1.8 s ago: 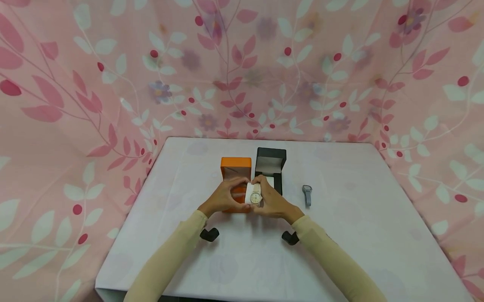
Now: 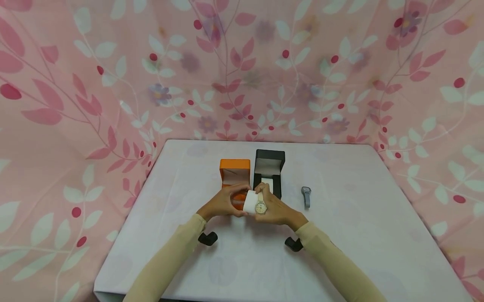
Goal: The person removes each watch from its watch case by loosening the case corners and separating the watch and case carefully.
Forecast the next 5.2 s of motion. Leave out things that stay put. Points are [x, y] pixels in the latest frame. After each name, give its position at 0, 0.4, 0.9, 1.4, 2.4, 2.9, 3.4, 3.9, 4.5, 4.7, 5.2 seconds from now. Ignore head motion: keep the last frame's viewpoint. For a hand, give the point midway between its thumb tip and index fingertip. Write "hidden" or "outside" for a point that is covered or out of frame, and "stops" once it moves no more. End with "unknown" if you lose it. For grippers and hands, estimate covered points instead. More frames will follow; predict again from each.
gold watch with cream strap: [261, 206] [263, 207] [276, 203] [292, 209] [292, 221] [294, 221] [314, 219] [318, 226] [316, 229] stops
white watch cushion: [251, 202] [252, 203] [243, 196] [238, 195] [240, 196] [240, 196] [240, 195] [239, 196] [240, 194] [239, 193] [236, 193]
left hand: [249, 203] [249, 204] [239, 196] [233, 195] [234, 195] [235, 196] [235, 195] [235, 195] [234, 195] [233, 194] [230, 194]
right hand: [254, 205] [254, 205] [268, 202] [284, 208] [287, 222] [293, 225] [312, 225] [315, 231] [313, 223] [312, 220] [303, 218]

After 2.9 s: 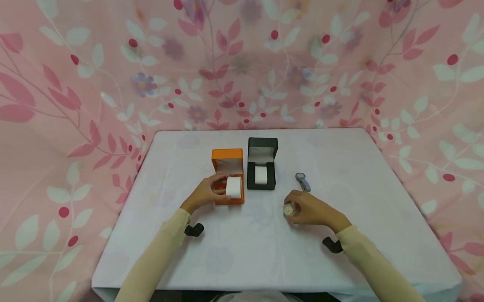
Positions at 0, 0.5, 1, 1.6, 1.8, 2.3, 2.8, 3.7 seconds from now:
gold watch with cream strap: [288, 210] [307, 207] [312, 213] [310, 217] stops
right hand: [287, 213] [306, 212] [309, 218] [307, 211] [305, 208] [297, 206] [295, 206] [264, 196]

